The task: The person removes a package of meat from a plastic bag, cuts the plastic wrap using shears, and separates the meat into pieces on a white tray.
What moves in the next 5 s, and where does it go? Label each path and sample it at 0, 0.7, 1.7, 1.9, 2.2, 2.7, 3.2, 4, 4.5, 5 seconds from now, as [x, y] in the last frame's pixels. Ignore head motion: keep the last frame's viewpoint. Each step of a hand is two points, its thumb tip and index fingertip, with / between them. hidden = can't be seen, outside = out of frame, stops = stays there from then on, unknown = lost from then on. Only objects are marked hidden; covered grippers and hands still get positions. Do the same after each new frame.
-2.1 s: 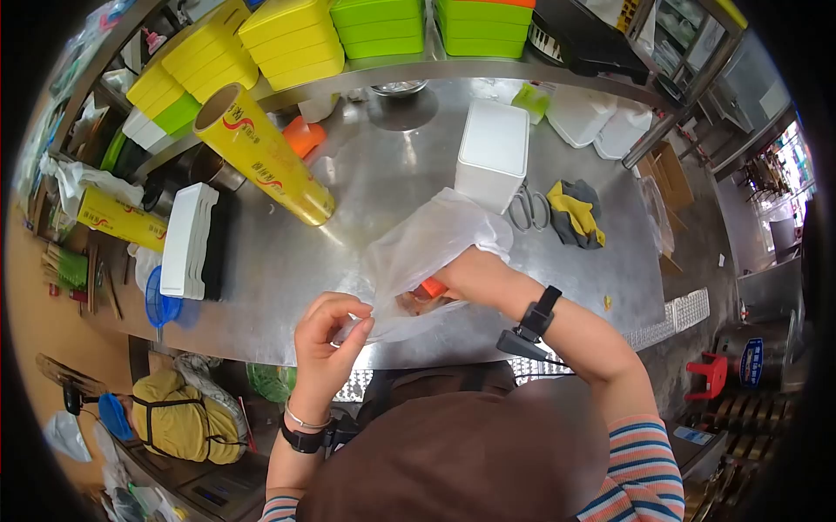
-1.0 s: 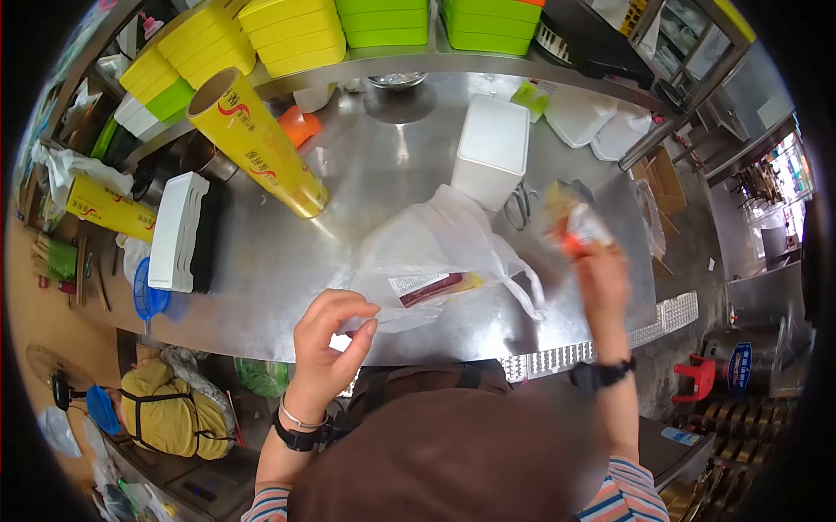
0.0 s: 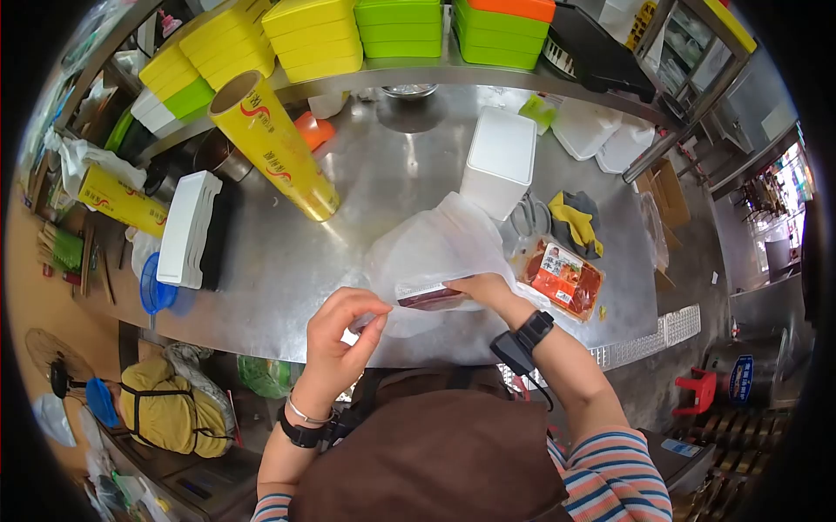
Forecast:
translucent white plastic bag: [431, 257] [424, 290] [469, 254] [481, 254] [458, 271] [405, 290] [433, 306] [429, 282] [437, 285] [423, 293]
slab of sliced red meat: [430, 298] [386, 177] [377, 191] stops
clear plastic wrapper with white label: [427, 292] [382, 174] [375, 189] stops
left hand: [381, 320]/[384, 310] [385, 350]/[381, 334] [427, 318]/[440, 299] [438, 324]/[435, 284] [396, 285]/[408, 270] [425, 329]/[435, 323] [386, 306]/[386, 300] [428, 303]/[435, 298] [429, 313]/[431, 307] [408, 331]/[410, 326]
right hand: [448, 284]/[452, 265] [441, 200]/[441, 190] [435, 322]/[439, 306] [447, 297]/[450, 298] [421, 345]/[417, 335] [418, 298]/[412, 284] [482, 286]/[486, 284] [448, 302]/[451, 291] [433, 299]/[430, 292] [438, 292]/[439, 287]

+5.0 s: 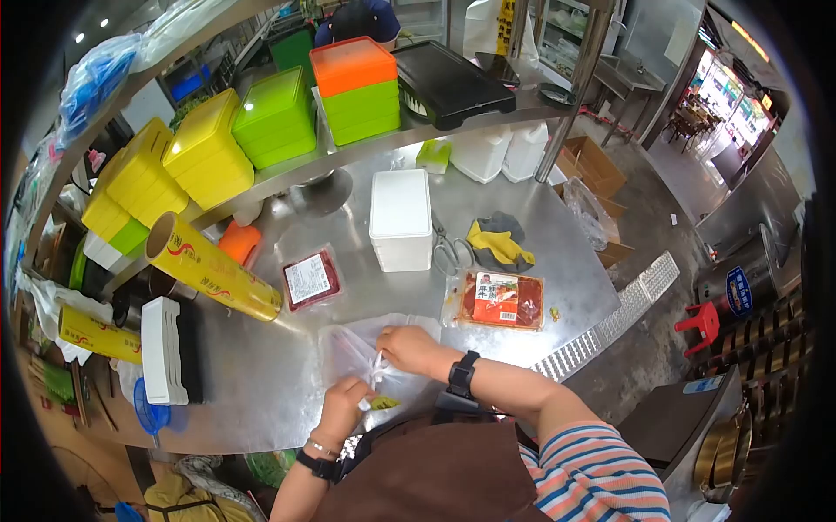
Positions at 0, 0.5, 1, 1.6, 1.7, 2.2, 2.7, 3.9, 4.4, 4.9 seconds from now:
translucent white plastic bag: [372, 359] [373, 368] [523, 227] [537, 226] stops
slab of sliced red meat: [311, 281] [311, 281] [311, 281] [311, 281] [311, 281] [311, 281] [331, 371] [337, 384] [238, 449] [202, 503]
clear plastic wrapper with white label: [308, 279] [308, 279] [308, 279] [308, 279] [308, 279] [308, 279] [328, 370] [333, 385] [236, 450] [202, 505]
metal kitchen shears: [449, 248] [449, 248] [449, 248] [449, 248] [449, 248] [449, 248] [449, 248] [487, 322] [316, 413] [196, 486]
left hand: [368, 396]/[367, 391] [328, 384]/[327, 382] [306, 400]/[308, 401] [319, 398]/[318, 397] [322, 395]/[318, 390] [310, 420]/[308, 418] [318, 372]/[325, 364] [323, 394]/[324, 384] [229, 463]/[225, 450] [197, 515]/[195, 504]
right hand: [383, 355]/[382, 350] [396, 371]/[393, 360] [548, 233]/[551, 221] [511, 306]/[513, 302] [472, 318]/[471, 311] [335, 288]/[341, 297] [357, 371]/[370, 377] [490, 315]/[481, 327] [331, 433]/[314, 403] [206, 502]/[196, 479]

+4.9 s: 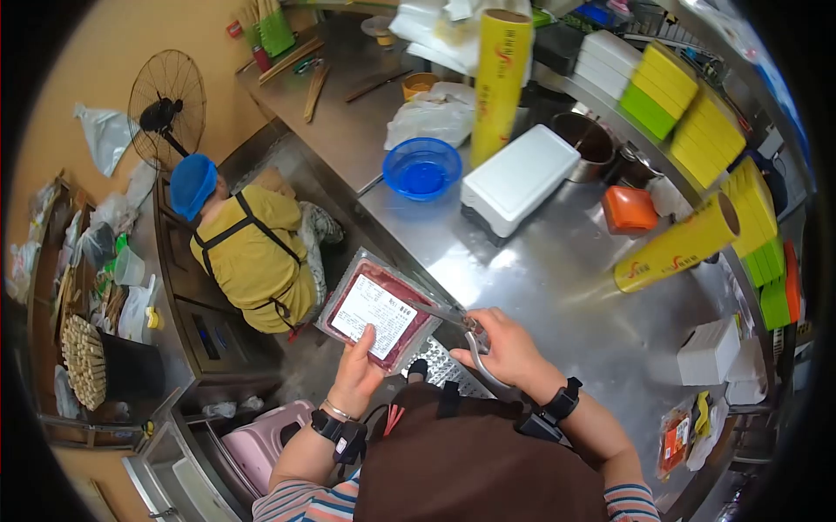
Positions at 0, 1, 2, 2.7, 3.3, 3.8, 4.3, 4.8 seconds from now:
slab of sliced red meat: [379, 312] [314, 312] [327, 321] [333, 329] [304, 332] [312, 316] [444, 314] [537, 343]
clear plastic wrapper with white label: [375, 313] [312, 312] [325, 321] [330, 327] [303, 331] [311, 316] [443, 311] [534, 339]
metal kitchen shears: [468, 330] [379, 320] [363, 323] [354, 305] [383, 289] [400, 304] [605, 429] [645, 435]
left hand: [372, 326]/[376, 309] [301, 319]/[310, 308] [314, 326]/[323, 312] [319, 329]/[326, 316] [296, 337]/[299, 325] [302, 322]/[314, 315] [443, 314]/[450, 300] [550, 340]/[552, 325]
right hand: [457, 356]/[470, 322] [369, 338]/[385, 317] [338, 330]/[371, 318] [330, 311]/[352, 305] [388, 306]/[372, 266] [406, 323]/[413, 304] [596, 439]/[616, 429] [647, 406]/[651, 398]

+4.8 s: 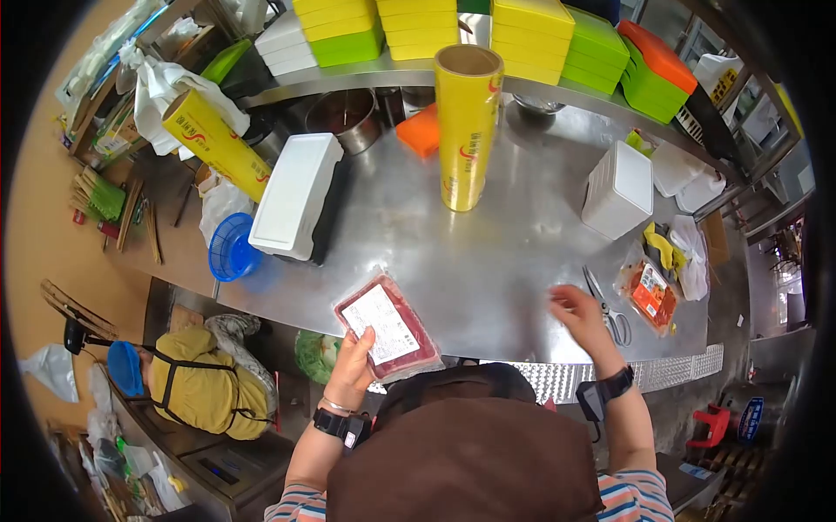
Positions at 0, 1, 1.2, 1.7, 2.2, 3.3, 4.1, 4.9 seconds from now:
slab of sliced red meat: [385, 328] [334, 344] [330, 347] [325, 350] [298, 362] [266, 349] [258, 350] [281, 380]
clear plastic wrapper with white label: [381, 326] [330, 343] [326, 345] [322, 350] [293, 362] [248, 355] [242, 353] [265, 390]
left hand: [372, 328]/[375, 309] [323, 347]/[331, 330] [320, 349]/[326, 332] [284, 341]/[310, 334] [260, 360]/[275, 364] [227, 350]/[217, 332] [212, 343]/[219, 336] [245, 388]/[237, 370]
right hand: [553, 310]/[555, 296] [360, 327]/[355, 329] [353, 331]/[350, 333] [345, 345]/[345, 347] [319, 343]/[316, 347] [282, 344]/[278, 336] [275, 343]/[264, 340] [294, 382]/[286, 375]

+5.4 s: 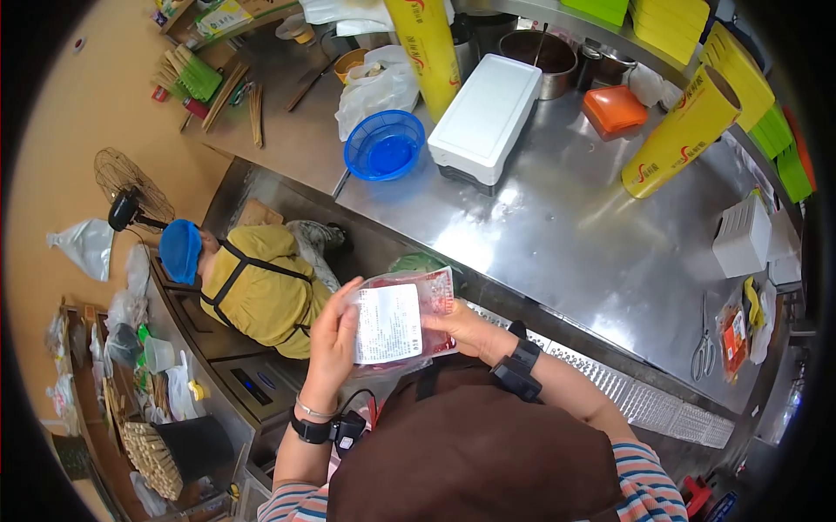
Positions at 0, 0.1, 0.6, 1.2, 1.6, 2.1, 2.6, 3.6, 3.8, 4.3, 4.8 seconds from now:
slab of sliced red meat: [404, 317] [391, 315] [347, 281] [331, 260] [320, 258] [347, 260] [351, 243] [304, 248] [306, 253] [324, 279] [327, 272]
clear plastic wrapper with white label: [388, 322] [375, 319] [333, 281] [320, 261] [303, 262] [292, 263] [275, 281] hidden hidden hidden hidden
left hand: [359, 306]/[362, 285] [348, 300]/[353, 284] [311, 265]/[314, 254] [302, 243]/[303, 232] [283, 245]/[285, 234] [266, 245]/[274, 249] [245, 277]/[258, 278] [303, 264]/[301, 246] [298, 269]/[294, 254] [304, 286]/[300, 270] [328, 285]/[328, 270]
right hand: [416, 322]/[405, 305] [399, 321]/[389, 304] [350, 286]/[346, 273] [336, 265]/[330, 251] [322, 265]/[319, 252] [347, 265]/[347, 255] [352, 248]/[352, 240] [306, 254]/[306, 244] [312, 261]/[311, 253] [339, 266]/[334, 263] [344, 277]/[342, 268]

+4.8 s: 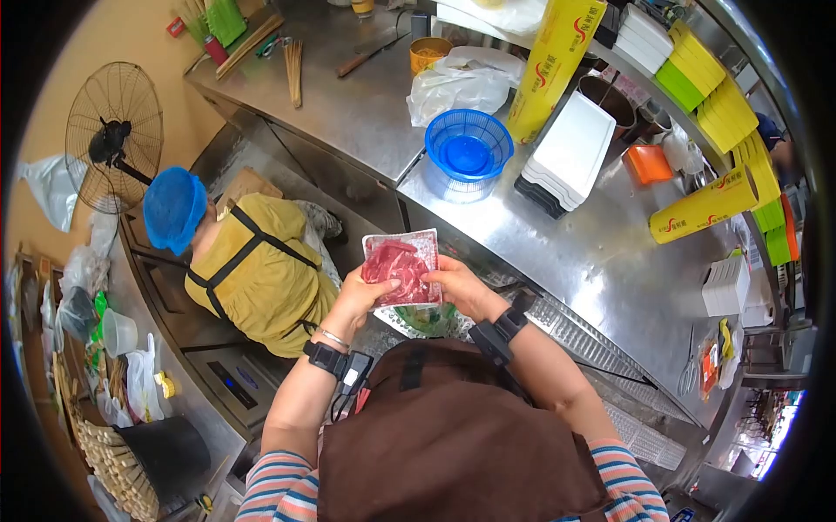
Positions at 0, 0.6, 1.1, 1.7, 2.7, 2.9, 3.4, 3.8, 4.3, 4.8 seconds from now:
slab of sliced red meat: [400, 268] [394, 260] [471, 282] [673, 326] [683, 322] stops
white rectangular tray: [741, 284] [741, 284] [741, 284] [741, 284] [741, 284] [740, 283] [738, 279] [740, 297] [697, 286] [633, 271]
left hand: [398, 283]/[394, 265] [385, 269]/[383, 252] [462, 302]/[461, 274] [663, 321]/[666, 314] [690, 310]/[685, 301] unknown
right hand: [422, 276]/[415, 265] [420, 286]/[420, 268] [491, 288]/[478, 271] [685, 341]/[686, 329] [755, 300]/[762, 304] unknown

